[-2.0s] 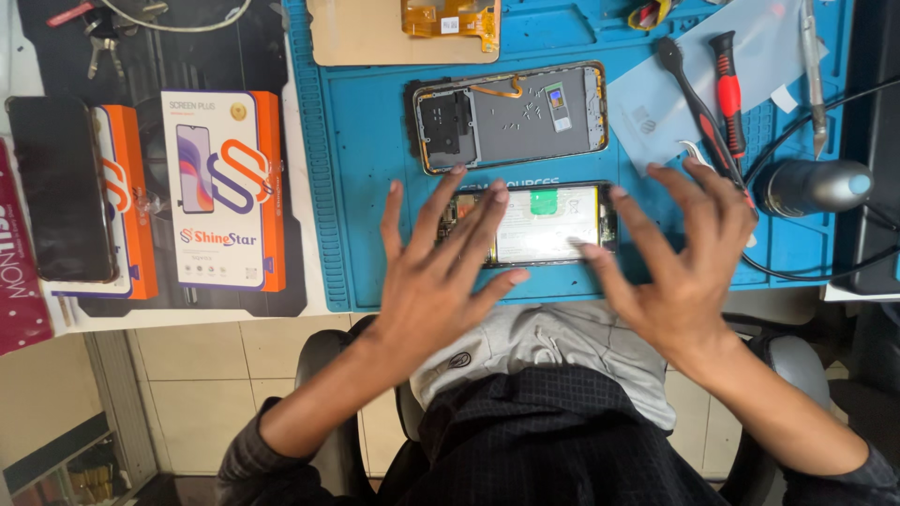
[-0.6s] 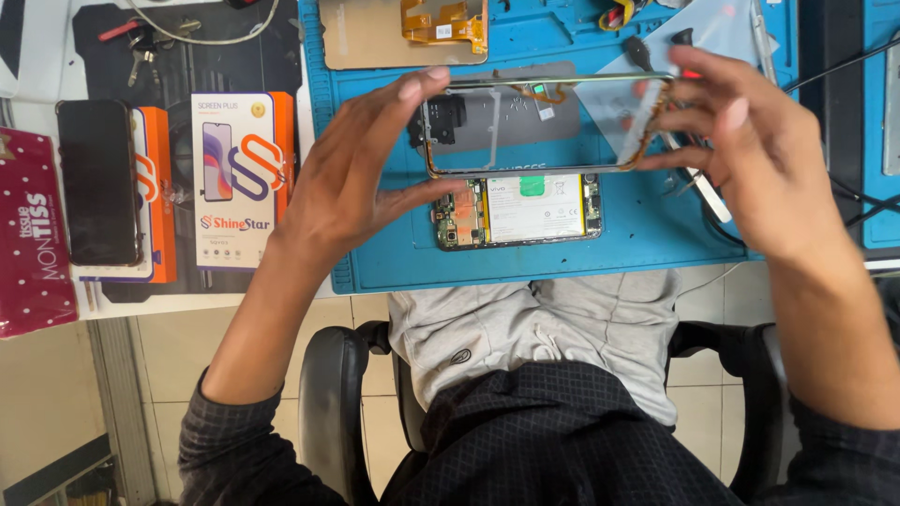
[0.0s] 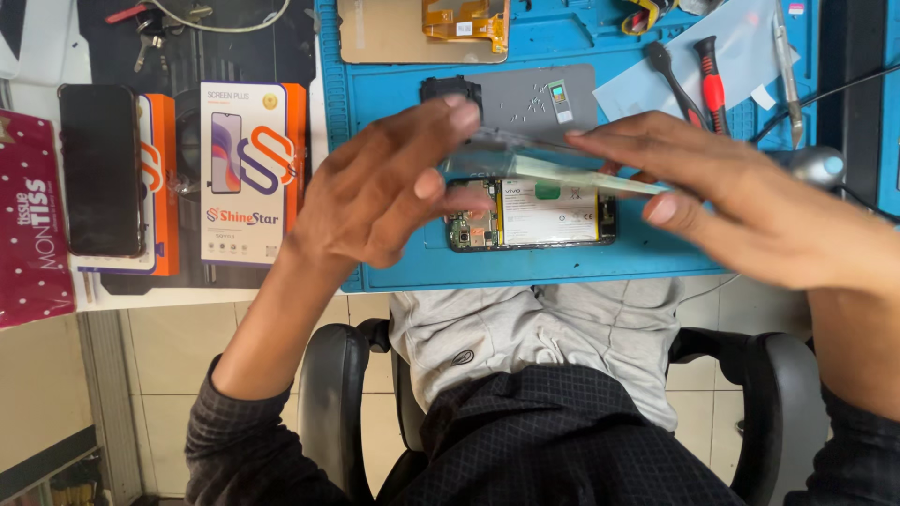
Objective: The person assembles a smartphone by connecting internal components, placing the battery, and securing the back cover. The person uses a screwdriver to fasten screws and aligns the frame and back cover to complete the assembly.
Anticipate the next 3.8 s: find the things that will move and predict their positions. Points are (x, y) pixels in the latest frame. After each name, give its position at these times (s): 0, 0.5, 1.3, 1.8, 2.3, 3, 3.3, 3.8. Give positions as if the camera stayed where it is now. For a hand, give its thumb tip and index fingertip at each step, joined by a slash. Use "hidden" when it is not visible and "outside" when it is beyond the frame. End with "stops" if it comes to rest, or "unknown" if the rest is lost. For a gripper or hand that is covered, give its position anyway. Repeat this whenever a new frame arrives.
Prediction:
gray phone mid-frame: (560, 166) (558, 171) (564, 181) (568, 169) (576, 164) (534, 207) stops
left hand: (477, 190)/(427, 169) (480, 197)/(500, 182) (484, 209)/(513, 201) (513, 238)/(535, 173) (480, 263)/(435, 99) (476, 278)/(451, 151) (476, 267)/(452, 149) (478, 264)/(457, 152)
right hand: (644, 217)/(580, 145) (604, 243)/(563, 192) (604, 248)/(566, 199) (622, 248)/(601, 125) (642, 230)/(621, 104) (584, 259)/(540, 206) (596, 256)/(525, 225) (586, 265)/(513, 231)

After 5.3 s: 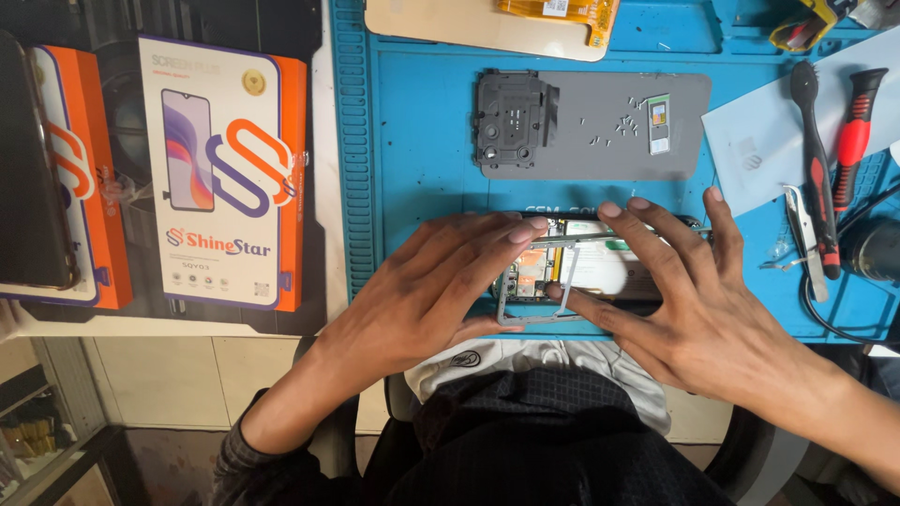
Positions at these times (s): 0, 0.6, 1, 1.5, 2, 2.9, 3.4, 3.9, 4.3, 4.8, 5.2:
gray phone mid-frame: (605, 274) (605, 275) (607, 276) (602, 271) (601, 271) (601, 275) (602, 278) (591, 280) (595, 281) (591, 280) (585, 280)
left hand: (508, 345)/(527, 231) (509, 347)/(522, 230) (514, 345)/(519, 226) (505, 344)/(514, 223) (505, 348)/(514, 223) (515, 344)/(509, 219) (512, 349)/(516, 221) (515, 347)/(505, 217) (516, 342)/(517, 224) (523, 337)/(519, 306) (525, 323)/(515, 313)
right hand: (599, 333)/(559, 306) (589, 353)/(571, 313) (570, 343)/(571, 316) (574, 328)/(573, 307) (567, 334)/(570, 304) (561, 354)/(569, 298) (543, 361)/(542, 305) (569, 381)/(573, 302) (618, 344)/(643, 247) (616, 337)/(648, 258) (614, 335)/(631, 244)

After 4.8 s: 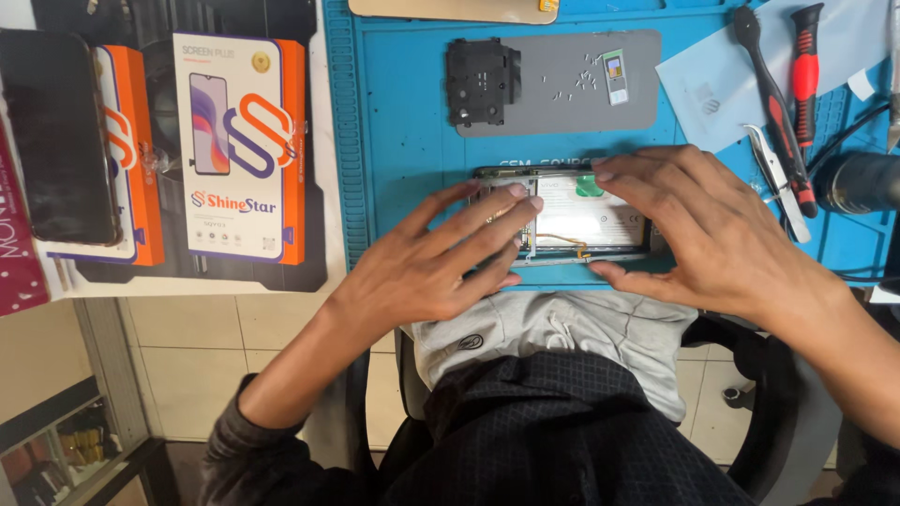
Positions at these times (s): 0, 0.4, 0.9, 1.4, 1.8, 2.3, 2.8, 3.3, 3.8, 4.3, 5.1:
left hand: (509, 281)/(503, 252) (509, 267)/(499, 257) (528, 283)/(532, 247) (523, 275)/(529, 245) (528, 287)/(530, 245) (581, 275)/(554, 240) (559, 269)/(569, 253) (560, 268)/(560, 254) (559, 192)/(562, 176) (493, 123)/(508, 47) (459, 139)/(469, 15)
right hand: (597, 274)/(608, 181) (595, 273)/(597, 177) (597, 274)/(597, 182) (594, 274)/(597, 183) (593, 272)/(599, 183) (589, 273)/(600, 174) (591, 277)/(618, 166) (590, 275)/(620, 164) (588, 273)/(631, 155) (591, 274)/(629, 159) (586, 266)/(639, 158)

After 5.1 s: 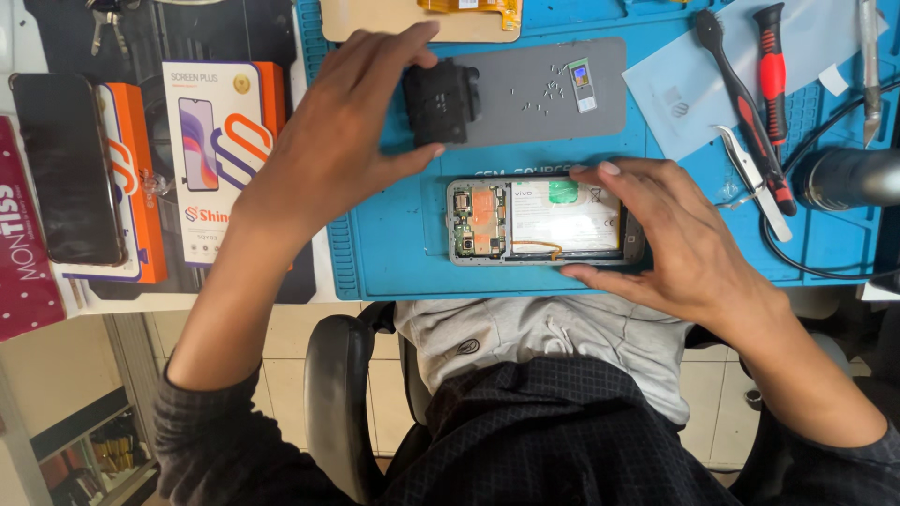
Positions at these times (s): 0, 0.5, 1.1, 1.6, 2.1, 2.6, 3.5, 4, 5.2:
gray phone mid-frame: (544, 221) (548, 223) (545, 228) (544, 225) (542, 226) (539, 237) (547, 280) (547, 271) (546, 265)
black motherboard cover: (440, 103) (439, 203) (406, 176) (452, 207) (459, 206) (460, 213) (462, 223) (476, 211) (481, 215)
left hand: (434, 150)/(428, 34) (442, 256)/(400, 141) (422, 221)/(343, 119) (443, 247)/(412, 128) (437, 244)/(436, 142) (440, 222)/(443, 128) (440, 222)/(458, 170) (452, 205)/(461, 171) (475, 245)/(483, 188)
right hand: (567, 271)/(602, 163) (570, 274)/(607, 167) (569, 279)/(594, 178) (564, 276)/(582, 203) (568, 280)/(573, 229) (574, 274)/(579, 242) (591, 290)/(583, 309) (582, 288)/(581, 301) (581, 286)/(578, 287)

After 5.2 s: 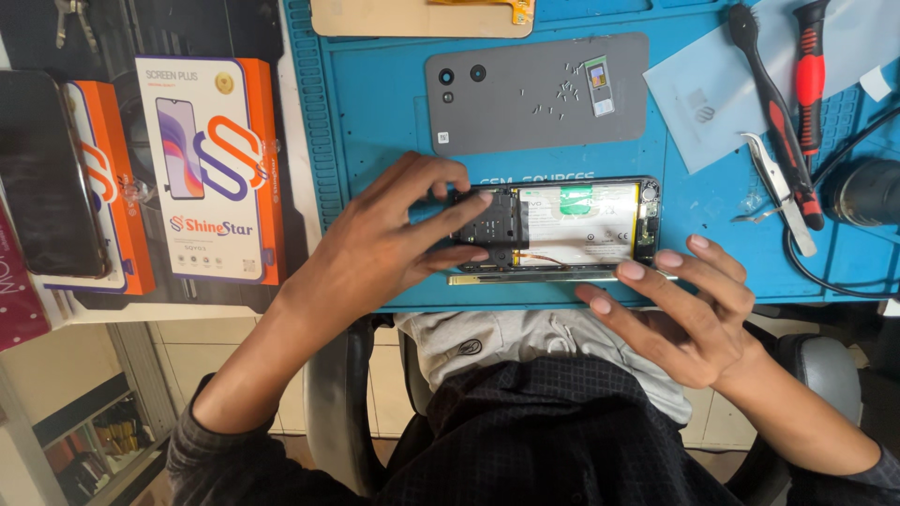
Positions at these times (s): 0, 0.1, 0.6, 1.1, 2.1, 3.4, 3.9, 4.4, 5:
gray phone mid-frame: (554, 277) (554, 275) (556, 238) (552, 228) (556, 223) (555, 223) (561, 230) (561, 251) (564, 256)
left hand: (482, 261)/(490, 203) (474, 263)/(491, 209) (450, 212)/(484, 197) (469, 302)/(472, 186) (482, 288)/(467, 184) (490, 263)/(498, 203) (482, 291)/(497, 159) (464, 233)/(488, 186) (500, 270)/(514, 186)
right hand: (590, 299)/(589, 304) (589, 297)/(590, 302) (580, 275)/(620, 222) (578, 275)/(653, 168) (589, 282)/(631, 152) (590, 283)/(619, 159) (594, 289)/(621, 165) (596, 297)/(604, 246) (594, 287)/(601, 241)

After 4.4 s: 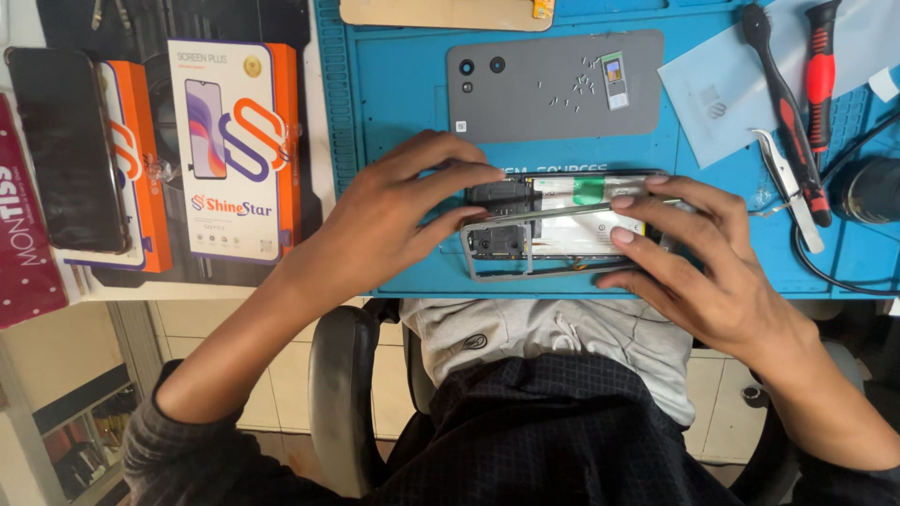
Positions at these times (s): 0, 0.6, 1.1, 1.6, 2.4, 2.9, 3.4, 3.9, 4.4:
left hand: (474, 220)/(498, 174) (507, 259)/(523, 177) (505, 266)/(502, 177) (500, 265)/(494, 179) (501, 263)/(498, 177) (506, 266)/(499, 187) (459, 232)/(503, 196) (467, 234)/(486, 195) (474, 232)/(471, 195)
right hand: (600, 289)/(609, 235) (598, 279)/(607, 230) (598, 280)/(609, 228) (598, 281)/(606, 228) (598, 279)/(608, 226) (597, 281)/(607, 228) (597, 284)/(606, 228) (596, 283)/(608, 221) (596, 280)/(607, 208)

